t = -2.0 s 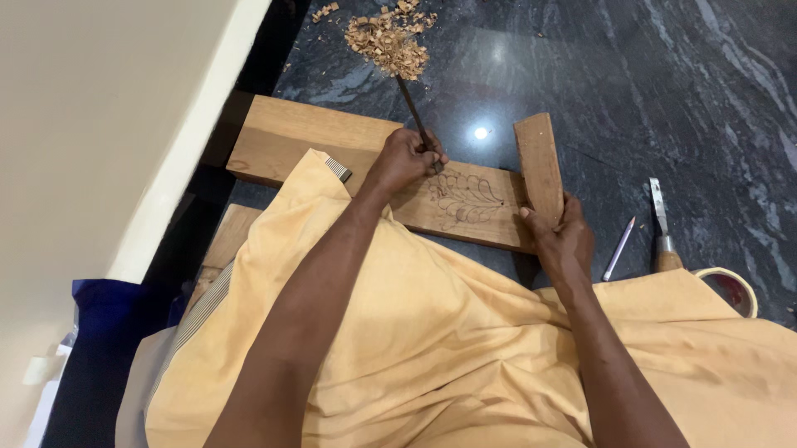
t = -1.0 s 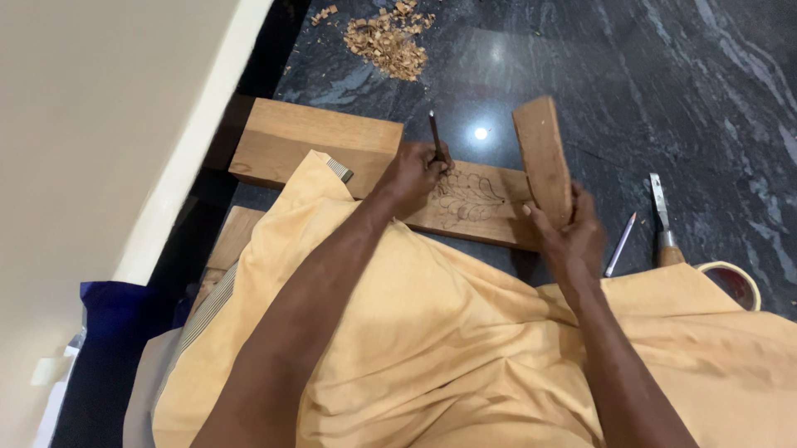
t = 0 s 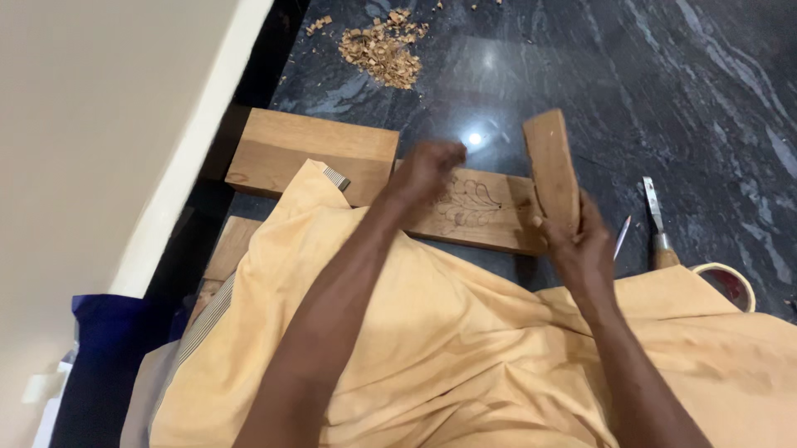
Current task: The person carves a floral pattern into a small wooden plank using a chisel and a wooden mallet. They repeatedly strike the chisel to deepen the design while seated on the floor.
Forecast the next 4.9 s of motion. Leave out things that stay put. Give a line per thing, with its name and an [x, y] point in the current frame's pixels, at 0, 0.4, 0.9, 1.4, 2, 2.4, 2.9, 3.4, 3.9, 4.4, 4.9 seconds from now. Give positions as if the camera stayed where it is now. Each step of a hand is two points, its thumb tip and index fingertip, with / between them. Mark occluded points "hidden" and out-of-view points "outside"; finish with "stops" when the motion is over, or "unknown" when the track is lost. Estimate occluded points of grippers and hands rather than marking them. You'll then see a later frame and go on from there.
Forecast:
thin dark metal chisel: [406, 135] [375, 116] [369, 122] [359, 152] [374, 154] [375, 152] [376, 159] [336, 151] [336, 148] [344, 148] [383, 145]
wooden block mallet: [553, 174] [539, 191] [542, 179] [560, 210] [554, 209] [560, 193] [577, 192] stops
small plank with floral carving: [468, 207] [468, 207] [468, 210] [467, 234] [469, 238] [472, 239] [464, 238] [472, 232] [477, 221] [473, 199] [482, 197]
left hand: [446, 168]/[464, 161] [412, 136]/[415, 134] [396, 131]/[400, 131] [389, 157]/[395, 159] [401, 164]/[406, 166] [399, 160]/[407, 165] [396, 164]/[399, 158] [369, 153]/[372, 146] [372, 152]/[374, 144] [378, 149]/[382, 142] [410, 145]/[410, 134]
right hand: [537, 217]/[572, 181] [525, 232]/[563, 201] [524, 227]/[560, 203] [537, 259]/[576, 257] [525, 251]/[565, 249] [545, 231]/[572, 220] [495, 257]/[523, 233] [430, 259]/[422, 221] [432, 233]/[440, 192] [457, 248]/[498, 174] [445, 250]/[521, 204]

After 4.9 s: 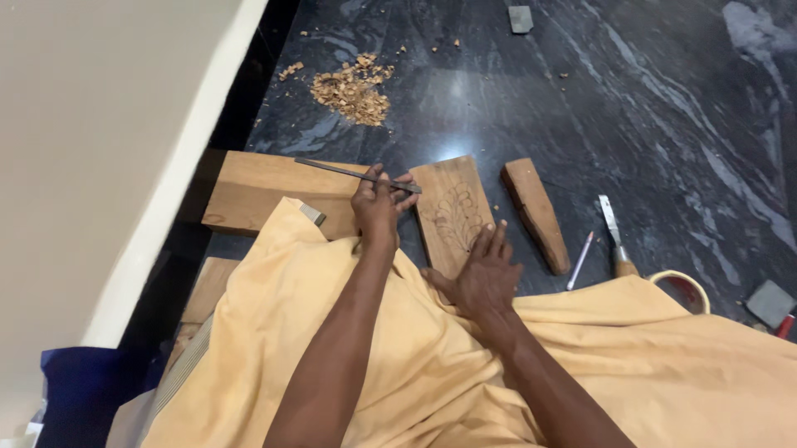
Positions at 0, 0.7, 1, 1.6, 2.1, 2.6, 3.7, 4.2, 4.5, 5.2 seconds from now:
thin dark metal chisel: [359, 175] [338, 171] [346, 167] [499, 142] [501, 139] [485, 141] [499, 187] [485, 156] [502, 156] [512, 173]
wooden block mallet: [537, 215] [537, 215] [537, 215] [565, 234] [559, 242] [560, 241] [559, 176] [554, 242] [558, 242] [601, 144]
small plank with floral carving: [455, 220] [441, 185] [439, 191] [453, 210] stops
left hand: [384, 175]/[383, 164] [364, 165]/[353, 153] [392, 167]/[365, 150] [500, 178]/[508, 174] [495, 184]/[503, 179] [488, 184]/[495, 179] [491, 188]/[496, 202] [481, 187]/[491, 183] [483, 185]/[500, 184] [488, 188]/[499, 194]
right hand: [424, 273]/[491, 224] [459, 188]/[501, 125] [460, 214]/[490, 165] [559, 281]/[598, 254] [551, 287]/[582, 265] [549, 281]/[583, 259] [599, 226]/[633, 153] [552, 288]/[573, 247] [552, 287]/[574, 252] [603, 213]/[645, 149]

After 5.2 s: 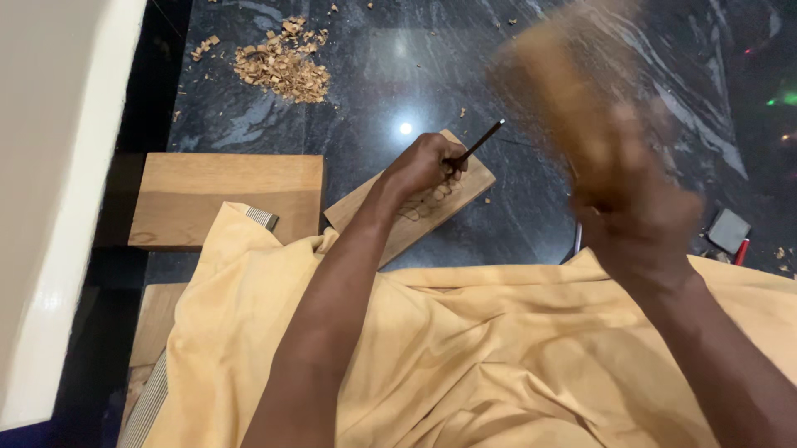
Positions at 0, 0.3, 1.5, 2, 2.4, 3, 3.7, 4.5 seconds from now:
thin dark metal chisel: [473, 148] [463, 140] [431, 114] [431, 116] [471, 140] [464, 167] [394, 126] [365, 148]
wooden block mallet: [570, 112] [570, 202] [536, 213] [532, 214] [536, 209] [525, 162] [536, 210] [487, 159]
small plank with floral carving: [410, 200] [410, 200] [410, 200] [410, 200] [410, 200] [410, 200] [410, 200] [432, 205]
left hand: [450, 167]/[462, 172] [455, 161]/[460, 164] [442, 156]/[446, 149] [441, 158]/[448, 152] [450, 166]/[460, 161] [448, 175]/[459, 175] [428, 147]/[432, 144] [399, 160]/[399, 164]
right hand: [577, 188]/[623, 118] [550, 254]/[587, 202] [527, 266]/[550, 215] [525, 266]/[548, 213] [529, 261]/[550, 212] [579, 216]/[620, 154] [523, 260]/[547, 215] [465, 201]/[476, 186]

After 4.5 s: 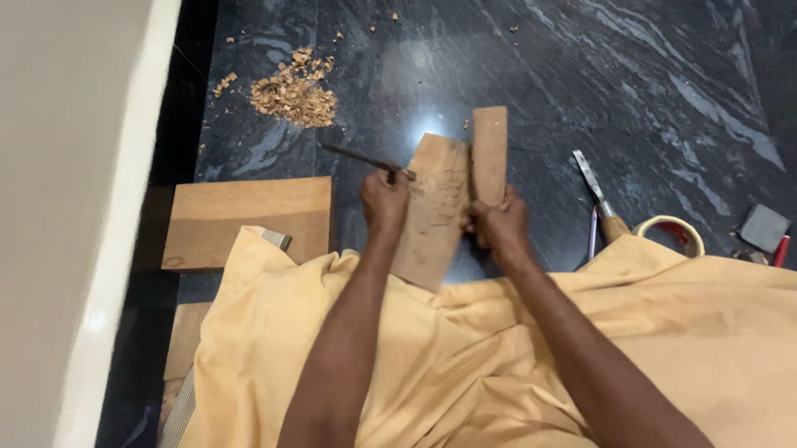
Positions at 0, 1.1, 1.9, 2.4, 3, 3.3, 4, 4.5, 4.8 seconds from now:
thin dark metal chisel: [370, 161] [453, 125] [469, 134] [480, 150] [419, 126] [427, 127] [471, 153] outside outside
wooden block mallet: [489, 162] [567, 206] [588, 178] [616, 113] [587, 189] [582, 191] [545, 126] [602, 195] [542, 206]
small plank with floral carving: [432, 212] [467, 212] stops
left hand: [403, 170]/[404, 174] [463, 160]/[462, 152] [465, 163]/[470, 153] [464, 166]/[466, 163] [444, 159]/[447, 155] [449, 160]/[451, 158] [458, 170]/[463, 158] [446, 168]/[447, 157] [451, 153]/[449, 154]
right hand: [470, 205]/[481, 189] [553, 255]/[562, 234] [570, 237]/[595, 203] [592, 188]/[645, 159] [568, 242]/[600, 219] [566, 244]/[595, 223] [586, 170]/[600, 158] [581, 234]/[602, 221] [538, 239]/[553, 230]

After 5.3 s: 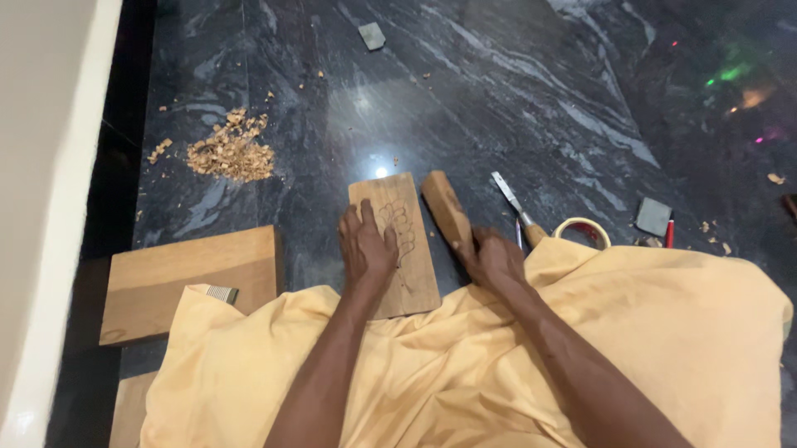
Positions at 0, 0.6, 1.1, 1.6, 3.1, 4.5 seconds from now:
small plank with floral carving: [394, 246] [397, 238] [378, 246] [343, 246] [336, 245] [343, 252]
flat chisel with wooden handle: [523, 217] [528, 207] [516, 180] [487, 220] [482, 229] [482, 229]
left hand: [390, 227]/[365, 198] [437, 252]/[368, 216] [420, 266]/[359, 213] [383, 268]/[329, 201] [342, 271]/[310, 234] [349, 272]/[324, 246]
right hand: [460, 245]/[471, 231] [528, 219]/[541, 220] [516, 197]/[521, 196] [489, 230]/[499, 222] [541, 121]/[554, 125] [616, 144]/[627, 163]

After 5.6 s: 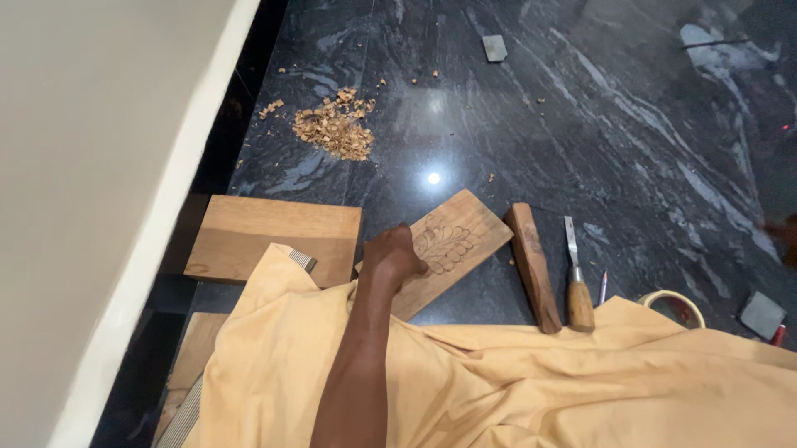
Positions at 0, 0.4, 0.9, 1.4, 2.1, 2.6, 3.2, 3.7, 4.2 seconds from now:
thin dark metal chisel: [715, 44] [715, 44] hidden hidden hidden [708, 285] [549, 271] [430, 216] [450, 167]
left hand: [427, 272]/[406, 241] [425, 272]/[404, 240] [425, 273]/[404, 242] [424, 270]/[405, 242] [426, 264]/[408, 240] [421, 257]/[401, 239] [530, 277]/[537, 269] [424, 204]/[434, 205] [457, 190]/[459, 189]
right hand: [747, 213]/[754, 232] [747, 233]/[757, 258] [704, 212]/[735, 211] [658, 229]/[711, 224] [733, 309]/[749, 287] [730, 321]/[728, 284] [572, 270]/[577, 250] [550, 294]/[566, 276] [529, 318]/[552, 295]

